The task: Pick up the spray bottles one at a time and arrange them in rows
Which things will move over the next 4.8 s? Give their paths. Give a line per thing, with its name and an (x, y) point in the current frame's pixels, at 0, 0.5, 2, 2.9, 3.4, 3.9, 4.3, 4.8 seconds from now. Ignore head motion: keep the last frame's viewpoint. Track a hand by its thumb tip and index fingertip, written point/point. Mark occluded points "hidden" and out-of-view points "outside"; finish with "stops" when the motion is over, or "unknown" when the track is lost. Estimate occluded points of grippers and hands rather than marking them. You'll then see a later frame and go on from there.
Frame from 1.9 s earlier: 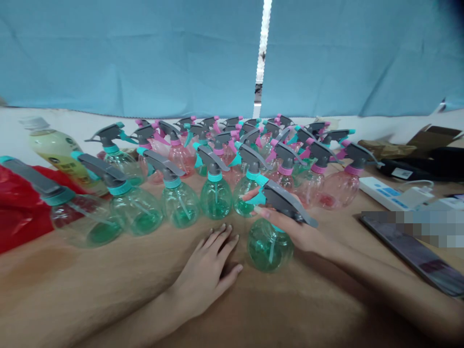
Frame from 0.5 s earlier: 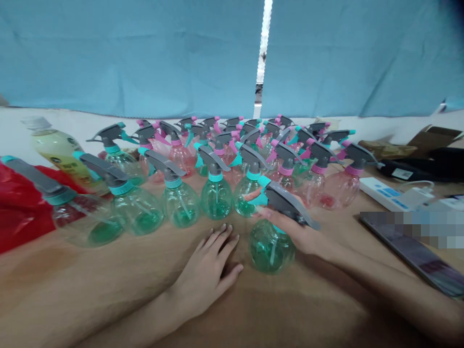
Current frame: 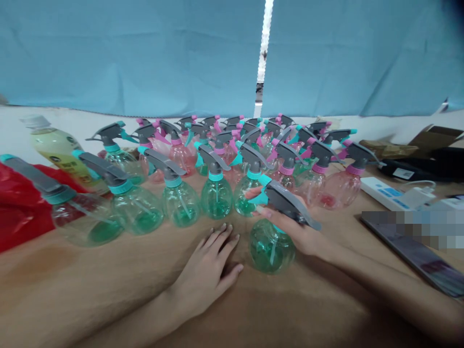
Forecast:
green spray bottle with grey and teal head: (274, 234) (274, 234) (275, 234) (275, 235) (255, 241) (155, 289) (23, 342) outside
left hand: (240, 265)/(239, 238) (240, 265)/(240, 238) (240, 265)/(240, 238) (239, 264)/(240, 238) (243, 273)/(237, 230) (183, 310)/(160, 257) (76, 343)/(42, 300) outside
right hand: (259, 212)/(250, 197) (259, 212)/(250, 197) (260, 207)/(266, 217) (257, 211)/(252, 199) (238, 218)/(232, 201) (102, 274)/(111, 246) outside outside

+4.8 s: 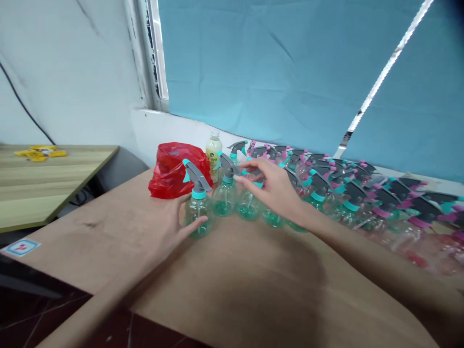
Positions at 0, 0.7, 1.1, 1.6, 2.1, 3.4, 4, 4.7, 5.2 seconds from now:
green spray bottle with grey and teal head: (197, 205) (192, 188) stops
green spray bottle with grey and teal head: (225, 190) (224, 191) (223, 193) (230, 210) (292, 238) (346, 247) (357, 243) stops
left hand: (206, 214)/(196, 197) (198, 193)/(188, 180) (197, 193)/(185, 178) (234, 230)/(220, 202) (309, 266)/(290, 222) (355, 276)/(341, 231) (334, 268)/(327, 242) (335, 267)/(327, 245) (335, 268)/(324, 245)
right hand: (238, 181)/(239, 170) (223, 162)/(225, 156) (223, 164)/(223, 158) (233, 179)/(231, 170) (321, 222)/(307, 195) (367, 216)/(360, 210) (364, 215)/(359, 208) stops

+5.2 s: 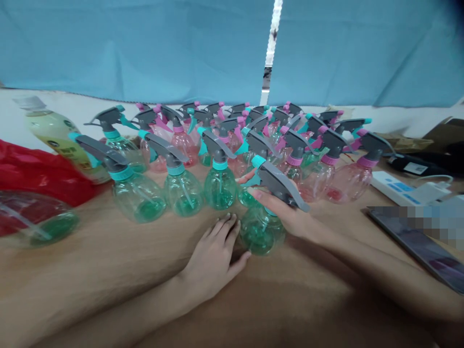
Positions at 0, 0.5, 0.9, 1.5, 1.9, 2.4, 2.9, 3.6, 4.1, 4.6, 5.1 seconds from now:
right hand: (250, 193)/(246, 177) (250, 188)/(247, 189) (253, 187)/(254, 194) (251, 194)/(245, 182) (250, 196)/(243, 177) (251, 197)/(243, 180) (250, 196)/(243, 182) (250, 195)/(248, 192) (251, 193)/(254, 194) (250, 195)/(244, 178) (254, 197)/(241, 178)

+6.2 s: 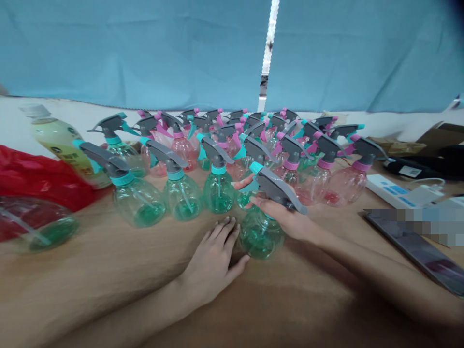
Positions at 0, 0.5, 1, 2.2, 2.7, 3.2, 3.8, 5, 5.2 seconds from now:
right hand: (251, 200)/(240, 186) (247, 196)/(246, 192) (250, 195)/(253, 197) (249, 201)/(245, 183) (250, 200)/(246, 185) (249, 201)/(245, 184) (250, 198)/(245, 188) (251, 197)/(245, 186) (251, 199)/(244, 177)

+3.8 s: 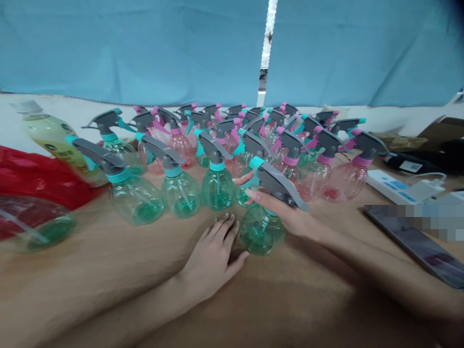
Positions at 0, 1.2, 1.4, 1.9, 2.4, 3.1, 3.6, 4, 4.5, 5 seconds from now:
green spray bottle with grey and teal head: (263, 220) (265, 222) (264, 222) (264, 222) (264, 222) (265, 222) (268, 223) (269, 221) (268, 223) (226, 237)
left hand: (247, 252)/(241, 227) (246, 252)/(241, 229) (246, 252)/(241, 229) (246, 252)/(241, 229) (245, 253)/(240, 228) (246, 252)/(241, 229) (246, 251)/(241, 228) (245, 251)/(243, 227) (248, 256)/(241, 217) (232, 263)/(212, 218)
right hand: (248, 195)/(243, 184) (249, 194)/(243, 183) (249, 196)/(242, 173) (249, 195)/(242, 176) (250, 195)/(243, 173) (249, 193)/(248, 187) (251, 192)/(261, 198) (248, 196)/(246, 186) (248, 197)/(242, 177) (197, 213)/(194, 191)

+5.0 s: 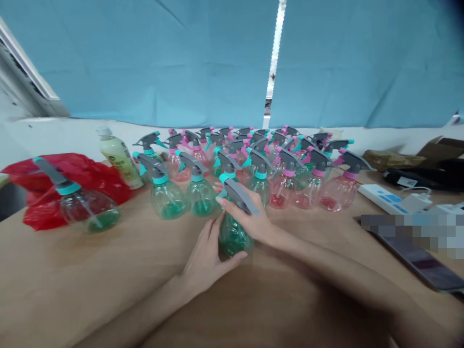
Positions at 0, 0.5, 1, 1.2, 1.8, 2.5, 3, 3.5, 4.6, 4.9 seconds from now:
green spray bottle with grey and teal head: (236, 226) (158, 243) (119, 233) (118, 219) (125, 205) (127, 197) stops
green spray bottle with grey and teal head: (167, 190) (167, 190) (167, 190) (167, 190) (167, 198) (168, 211) (208, 233) (256, 221) (274, 219) (274, 219)
left hand: (240, 249)/(225, 212) (178, 252)/(160, 227) (128, 239)/(114, 218) (125, 224)/(112, 210) (130, 210)/(113, 199) (136, 239)/(127, 216) (218, 254)/(198, 215) (268, 241)/(251, 206) (251, 251)/(249, 220) (248, 248)/(247, 223)
right hand: (218, 203)/(216, 190) (121, 227)/(129, 210) (86, 207)/(99, 186) (117, 175)/(125, 160) (143, 169)/(157, 163) (140, 184)/(154, 178) (176, 210)/(190, 200) (264, 231)/(255, 190) (263, 193)/(264, 194) (264, 193)/(266, 194)

